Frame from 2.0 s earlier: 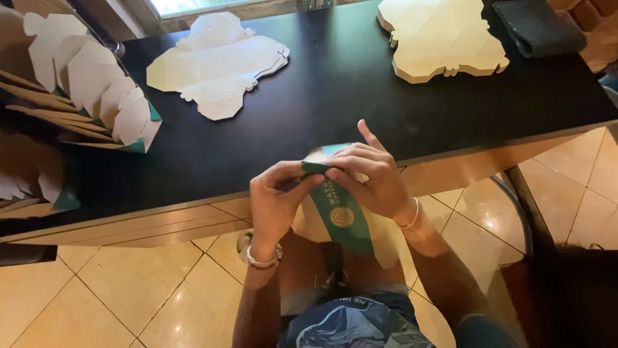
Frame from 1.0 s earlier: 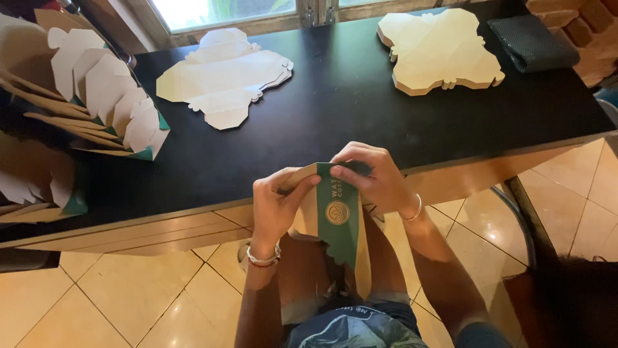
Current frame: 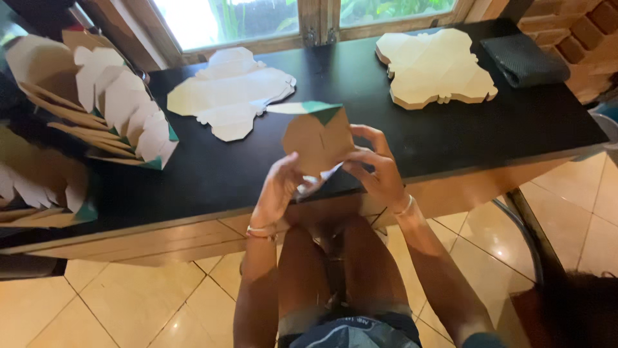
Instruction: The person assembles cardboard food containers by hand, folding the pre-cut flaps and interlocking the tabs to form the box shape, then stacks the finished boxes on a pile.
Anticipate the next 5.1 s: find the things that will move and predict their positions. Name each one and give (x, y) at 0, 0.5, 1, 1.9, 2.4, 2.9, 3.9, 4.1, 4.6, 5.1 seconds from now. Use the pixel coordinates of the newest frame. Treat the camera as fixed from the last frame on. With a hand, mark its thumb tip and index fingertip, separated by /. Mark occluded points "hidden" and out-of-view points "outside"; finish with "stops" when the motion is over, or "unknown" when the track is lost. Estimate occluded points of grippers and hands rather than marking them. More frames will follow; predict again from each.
brown and green cardboard food box: (317, 141) (320, 146) (309, 148) (332, 165) (328, 200) (332, 217) (325, 207) (324, 206) (323, 213) (326, 208)
left hand: (294, 152)/(294, 157) (327, 162)/(332, 163) (310, 164)/(313, 154) (339, 233)/(344, 195) (331, 196)/(327, 195) (331, 209)/(323, 213) (316, 188)/(313, 182) (309, 184)/(310, 182) (317, 188)/(317, 180) (259, 183)/(272, 201)
right hand: (344, 160)/(345, 158) (339, 160)/(350, 161) (337, 163)/(343, 162) (365, 171)/(364, 130) (332, 192)/(328, 152) (326, 201)/(318, 186) (331, 175)/(335, 166) (331, 172)/(333, 160) (330, 186)/(331, 185) (339, 188)/(347, 158)

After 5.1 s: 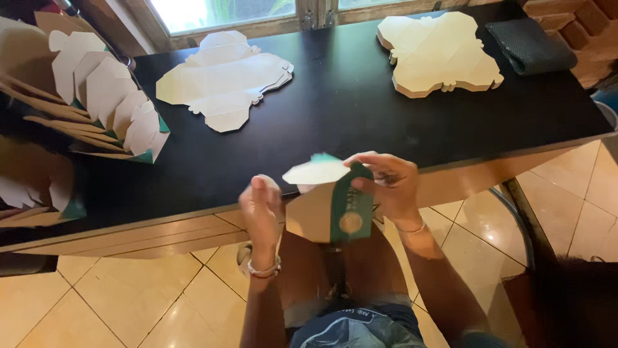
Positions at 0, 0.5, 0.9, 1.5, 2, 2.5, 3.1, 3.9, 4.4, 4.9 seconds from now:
brown and green cardboard food box: (330, 203) (315, 185) (314, 178) (316, 183) (315, 185) (317, 183) (317, 204) (327, 226) (326, 212) (329, 208)
left hand: (258, 177)/(272, 196) (308, 193)/(305, 175) (319, 186)/(325, 181) (327, 188)/(329, 188) (318, 193)/(307, 178) (313, 183)/(313, 181) (315, 189)/(316, 177) (327, 203)/(332, 194) (318, 186)/(307, 174) (323, 195)/(314, 173)
right hand: (344, 182)/(353, 150) (340, 197)/(342, 186) (334, 186)/(347, 181) (345, 179)/(355, 180) (337, 183)/(341, 175) (342, 194)/(340, 149) (332, 188)/(331, 148) (328, 198)/(320, 179) (333, 187)/(328, 190) (341, 179)/(338, 181)

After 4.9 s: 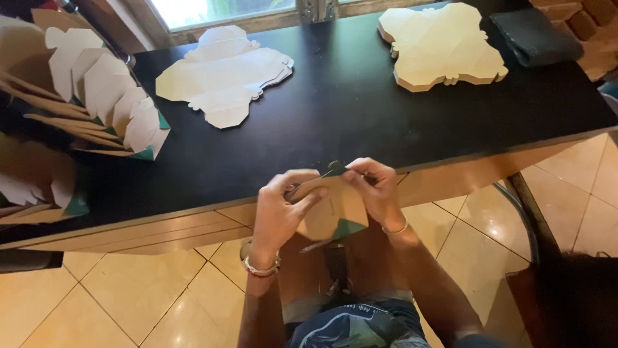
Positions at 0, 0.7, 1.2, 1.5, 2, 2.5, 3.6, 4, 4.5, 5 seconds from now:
brown and green cardboard food box: (330, 205) (332, 207) (333, 211) (334, 213) (335, 207) (332, 213) (324, 222) (323, 227) (326, 231) (327, 234)
left hand: (324, 193)/(314, 170) (319, 182)/(319, 184) (325, 183)/(323, 186) (326, 185)/(326, 186) (321, 184)/(323, 187) (316, 181)/(322, 184) (305, 208)/(306, 195) (312, 212)/(309, 202) stops
right hand: (342, 176)/(339, 178) (340, 175)/(343, 158) (344, 178)/(343, 183) (340, 183)/(340, 181) (339, 182)/(350, 143) (344, 176)/(341, 181) (339, 194)/(335, 188) (349, 200)/(337, 190) (349, 202)/(342, 201) (350, 202)/(342, 204)

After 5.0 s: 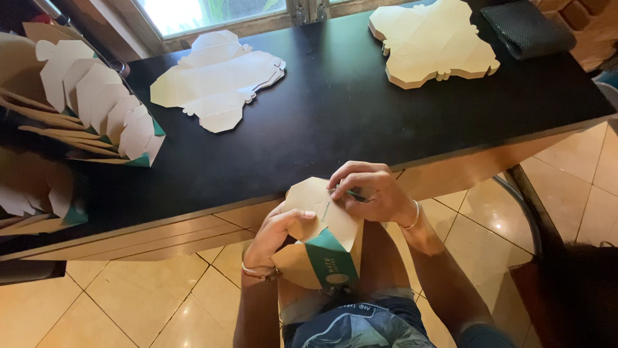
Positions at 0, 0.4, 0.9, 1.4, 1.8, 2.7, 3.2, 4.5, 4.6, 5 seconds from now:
brown and green cardboard food box: (323, 232) (323, 229) (321, 210) (323, 210) (321, 208) (325, 173) (305, 145) outside outside outside
left hand: (308, 210)/(302, 202) (304, 209)/(302, 202) (312, 208)/(310, 186) (317, 220)/(316, 195) (322, 226)/(323, 198) (312, 228)/(274, 153) (320, 194)/(245, 152) (20, 51)/outside outside outside
right hand: (343, 199)/(335, 201) (348, 188)/(334, 197) (336, 186)/(335, 180) (339, 195)/(335, 172) (339, 205)/(324, 171) (335, 211)/(349, 163) (304, 200)/(362, 122) (285, 195)/(287, 163) stops

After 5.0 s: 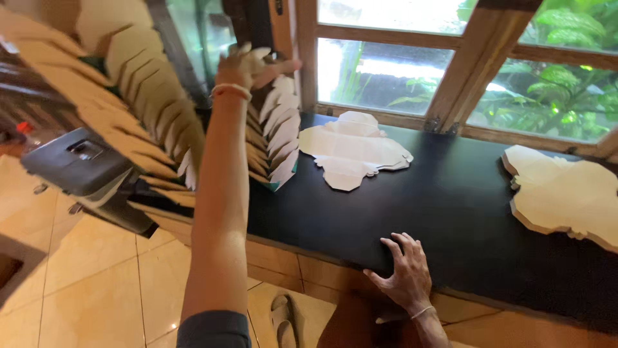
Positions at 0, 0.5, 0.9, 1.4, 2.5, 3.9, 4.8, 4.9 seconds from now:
brown and green cardboard food box: (263, 82) (260, 101) stops
die-cut cardboard box blank with green stripe: (351, 149) (351, 149) (351, 149) (353, 147) (433, 207) (445, 258) (443, 288) (442, 287)
left hand: (301, 63)/(269, 45) (294, 80)/(270, 62) (337, 92)/(341, 86) (358, 178)/(347, 171) (415, 228)/(401, 206) (415, 240)/(421, 239) (420, 252)/(409, 261) (419, 251)/(405, 263)
right hand: (367, 270)/(383, 241) (363, 269)/(383, 239) (365, 273)/(384, 241) (372, 278)/(388, 244) (457, 253)/(491, 252) (417, 241)/(419, 233) (461, 243)/(468, 226) (460, 241)/(466, 227)

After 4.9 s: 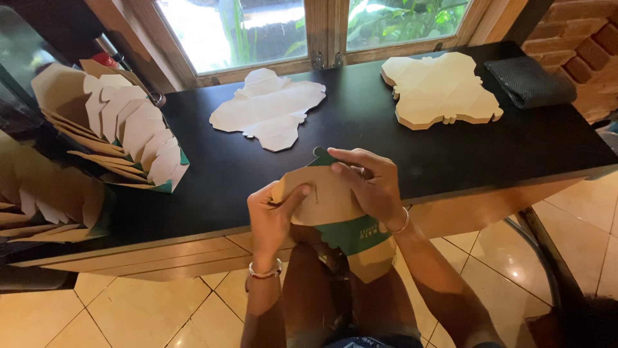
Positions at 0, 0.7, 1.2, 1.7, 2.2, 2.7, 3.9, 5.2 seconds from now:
die-cut cardboard box blank with green stripe: (338, 211) (345, 234) (351, 250) (353, 235) (351, 232) (347, 240) (319, 258) (319, 255)
left hand: (308, 189)/(301, 204) (312, 206)/(302, 213) (334, 223)/(327, 220) (320, 206)/(311, 214) (323, 202)/(316, 208) (321, 198)/(315, 205) (307, 221)/(309, 218) (319, 230)/(314, 209)
right hand: (334, 166)/(333, 151) (332, 189)/(330, 179) (330, 208)/(332, 213) (343, 199)/(341, 190) (341, 193)/(339, 181) (334, 194)/(333, 186) (331, 215)/(323, 208) (332, 216)/(331, 194)

